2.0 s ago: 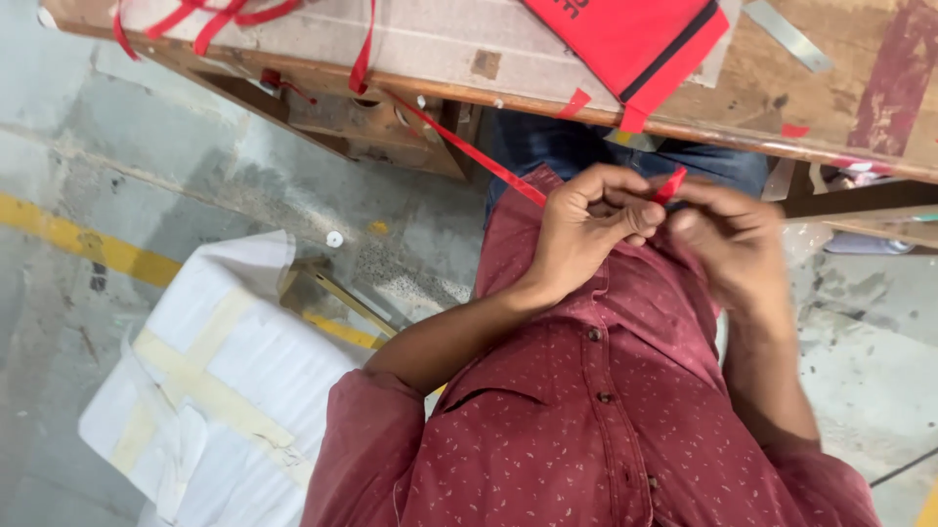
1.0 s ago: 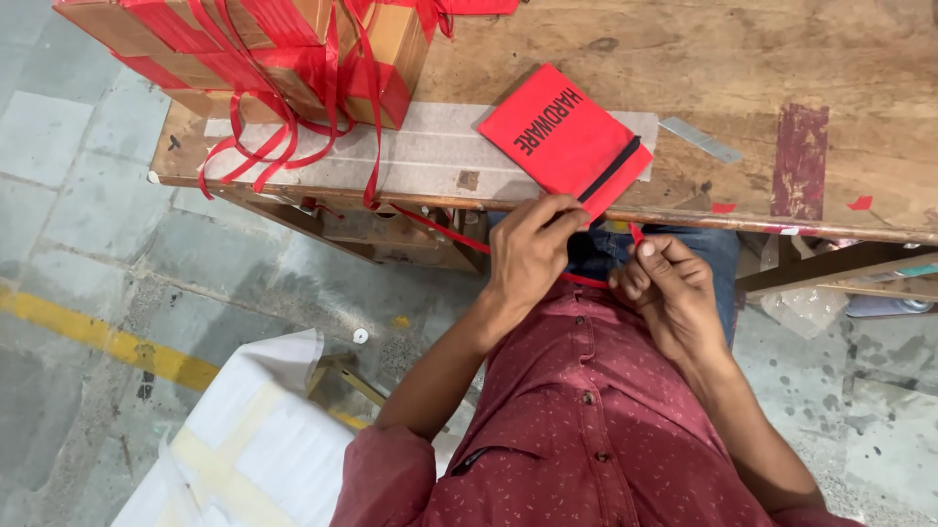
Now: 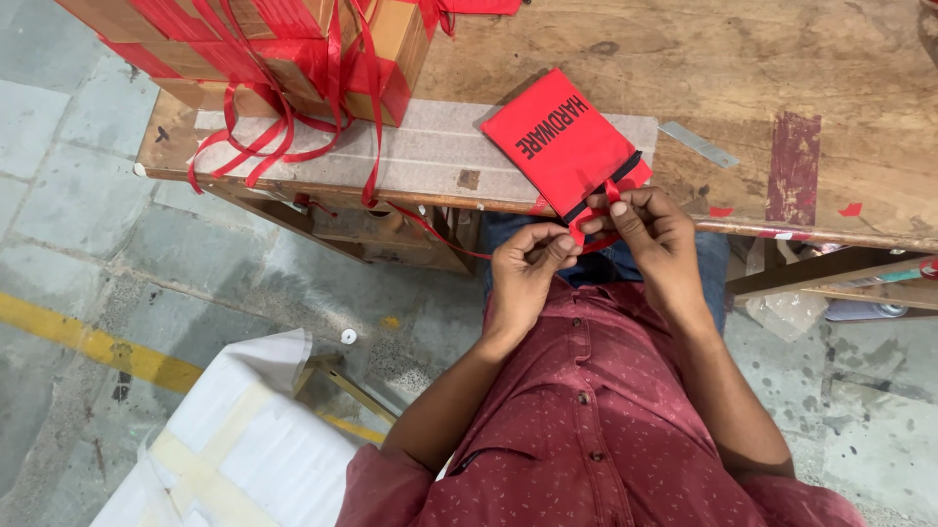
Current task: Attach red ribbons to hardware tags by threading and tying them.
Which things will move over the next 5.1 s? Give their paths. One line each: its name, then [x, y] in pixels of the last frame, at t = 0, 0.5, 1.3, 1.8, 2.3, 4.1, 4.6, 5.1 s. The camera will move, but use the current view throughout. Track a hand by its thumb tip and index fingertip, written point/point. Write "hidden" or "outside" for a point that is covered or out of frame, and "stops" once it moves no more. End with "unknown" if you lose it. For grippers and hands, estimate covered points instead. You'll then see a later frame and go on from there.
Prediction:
red HARDWARE pouch: [567, 146] [562, 148] [576, 163] [578, 166] [567, 156] [535, 138] [555, 143] [580, 157]
long red ribbon: [457, 246] [458, 244] [465, 227] [465, 238] [468, 241] [469, 174] [511, 179] [529, 228]
left hand: [566, 239]/[568, 232] [571, 239]/[568, 233] [559, 228]/[568, 224] [560, 230]/[569, 227] [564, 235]/[565, 229] [530, 189]/[526, 198] [561, 196]/[542, 201] [585, 213]/[574, 219]
right hand: [619, 204]/[609, 204] [619, 212]/[611, 209] [614, 249]/[611, 246] [603, 242]/[602, 245] [597, 240]/[594, 241] unknown

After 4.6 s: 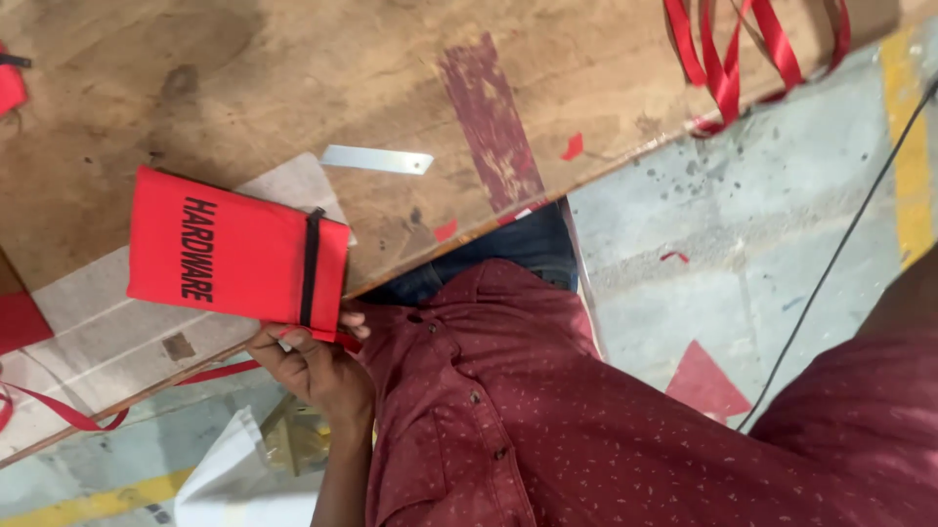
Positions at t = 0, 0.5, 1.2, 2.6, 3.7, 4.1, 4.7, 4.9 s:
red HARDWARE pouch: [239, 253] [288, 258] [291, 271] [295, 284] [203, 389] outside outside outside
long red ribbon: [220, 372] [284, 414] [287, 432] [251, 444] [214, 526] outside outside outside
blue plastic bottle: hidden [920, 126] [745, 68] hidden hidden hidden hidden hidden
left hand: [291, 334]/[288, 324] [328, 335]/[332, 324] [330, 351]/[336, 334] [319, 365]/[326, 342] [322, 451]/[342, 424] outside outside outside/[354, 521]

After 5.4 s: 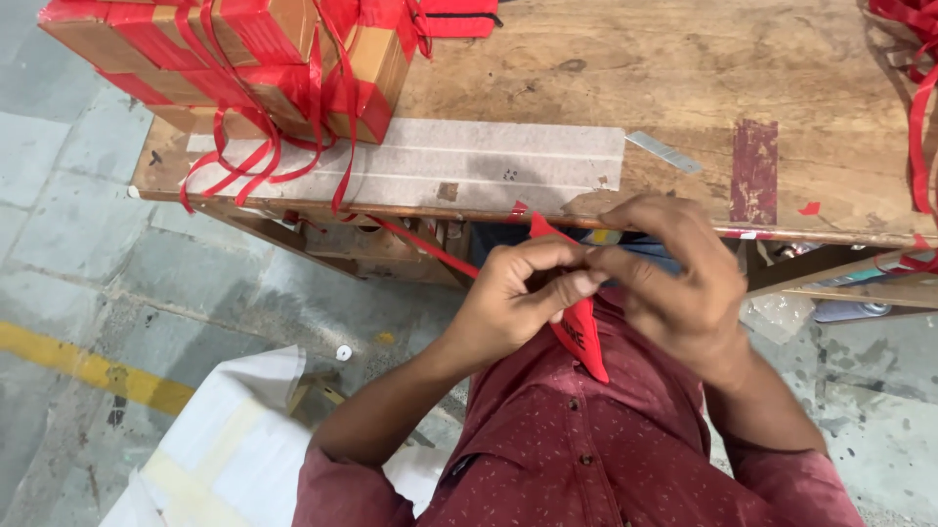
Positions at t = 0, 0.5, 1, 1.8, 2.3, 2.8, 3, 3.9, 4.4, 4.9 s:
red HARDWARE pouch: [575, 315] [577, 315] [577, 314] [555, 295] [557, 295] [568, 280] [570, 282] [566, 306] [576, 295] [576, 295]
long red ribbon: [437, 252] [433, 252] [443, 254] [440, 258] [439, 248] [437, 239] [438, 249] [446, 238] [460, 235] [464, 229]
left hand: [590, 282]/[596, 275] [579, 261]/[582, 238] [587, 265]/[592, 248] [564, 240]/[580, 238] [578, 247]/[592, 241] [572, 250]/[570, 238] [563, 250]/[580, 251] [588, 248]/[584, 225] [578, 243]/[579, 222] [580, 248]/[581, 222]
right hand: [617, 264]/[593, 241] [600, 228]/[594, 224] [603, 239]/[594, 238] [585, 252]/[596, 233] [611, 243]/[623, 220] [634, 212]/[644, 224] [637, 212]/[642, 220] [624, 238]/[601, 218] [594, 222]/[596, 216] [603, 223]/[600, 219]

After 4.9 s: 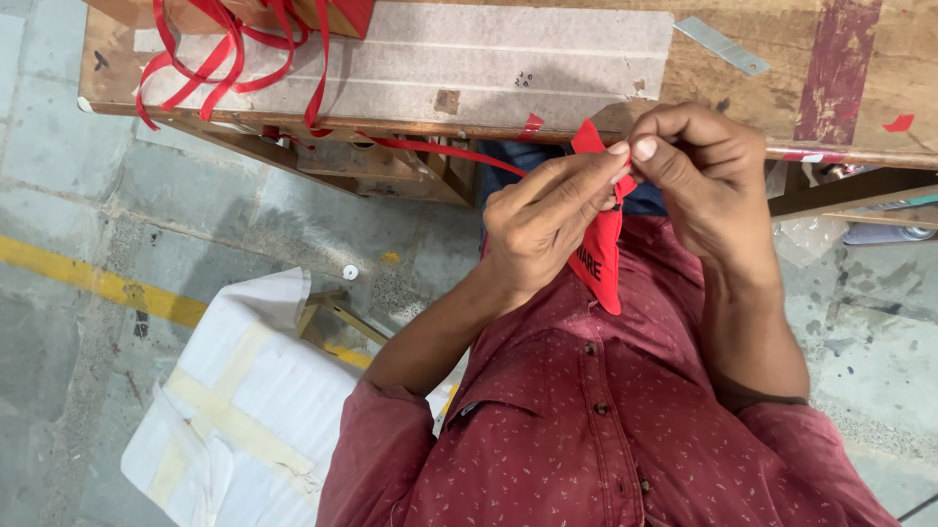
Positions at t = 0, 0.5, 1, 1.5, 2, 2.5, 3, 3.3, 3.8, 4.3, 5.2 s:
long red ribbon: [466, 154] [464, 157] [451, 176] [447, 182] [443, 172] [433, 168] [518, 122] [481, 91] [434, 164] [432, 174] [459, 159]
flat metal blade: [723, 47] [723, 47] [723, 47] [723, 47] [723, 47] [723, 47] [723, 47] [723, 47] [687, 33] hidden hidden
left hand: [611, 179]/[617, 147] [614, 167]/[609, 142] [598, 166]/[612, 161] [617, 186]/[629, 170] [602, 174]/[612, 164] [595, 165]/[603, 157] [518, 132]/[521, 122] [473, 115]/[472, 99] [576, 159]/[573, 151] [549, 197]/[541, 183] [613, 211]/[626, 159]
right hand: [643, 145]/[638, 140] [625, 175]/[628, 144] [636, 170]/[657, 147] [637, 179]/[656, 165] [685, 171]/[692, 173] [622, 201]/[654, 164] unknown

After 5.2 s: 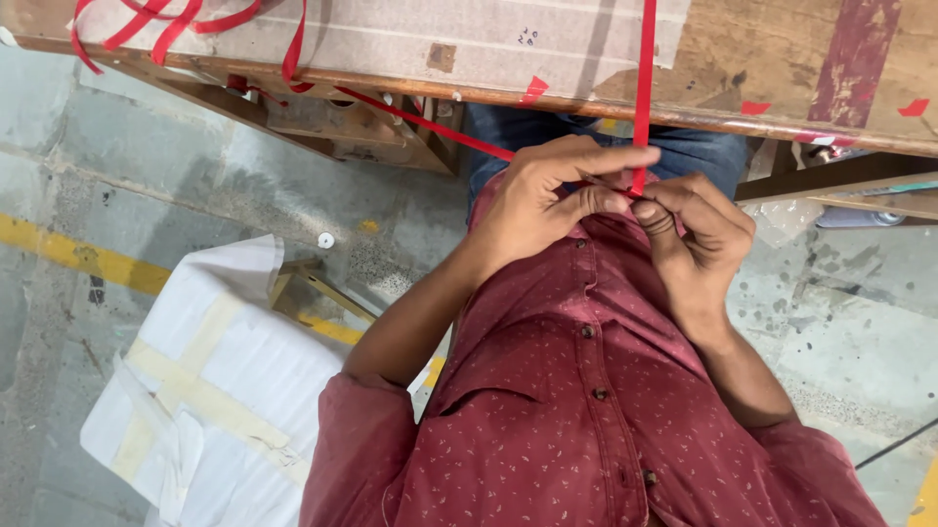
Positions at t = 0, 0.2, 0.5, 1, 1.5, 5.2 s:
long red ribbon: [462, 138] [469, 137] [469, 140] [463, 136] [463, 141] [421, 168]
left hand: [628, 204]/[648, 148] [630, 194]/[642, 172] [634, 178]/[635, 166] [624, 178]/[622, 150] [628, 166]/[608, 159] [561, 246]/[559, 225]
right hand: [635, 201]/[644, 190] [639, 202]/[647, 190] [633, 193]/[639, 172] [665, 167]/[644, 188] [661, 173]/[636, 197] outside

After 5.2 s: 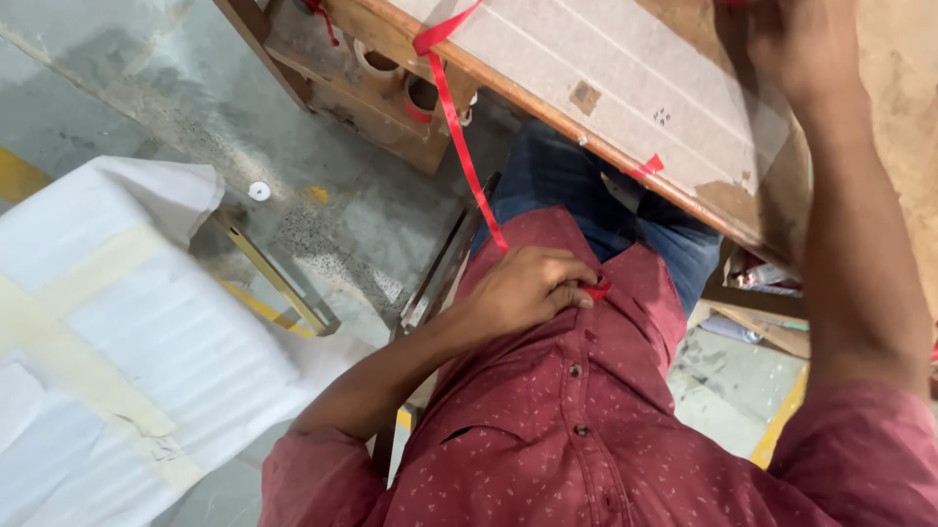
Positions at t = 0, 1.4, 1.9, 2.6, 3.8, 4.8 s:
long red ribbon: [469, 168] [580, 179] [572, 152] [557, 159] stops
red HARDWARE pouch: [731, 4] [754, 110] [748, 134] [732, 139] [735, 144] [723, 144]
left hand: [591, 302]/[593, 280] [726, 210]/[764, 197] [695, 227]/[705, 209] [671, 219]/[676, 190] [665, 202]/[668, 192] [658, 200]/[657, 197]
right hand: [780, 43]/[761, 30] [755, 272]/[748, 266] [752, 239]/[739, 231] [726, 212]/[717, 196] [721, 211]/[715, 193] [694, 254]/[674, 265]

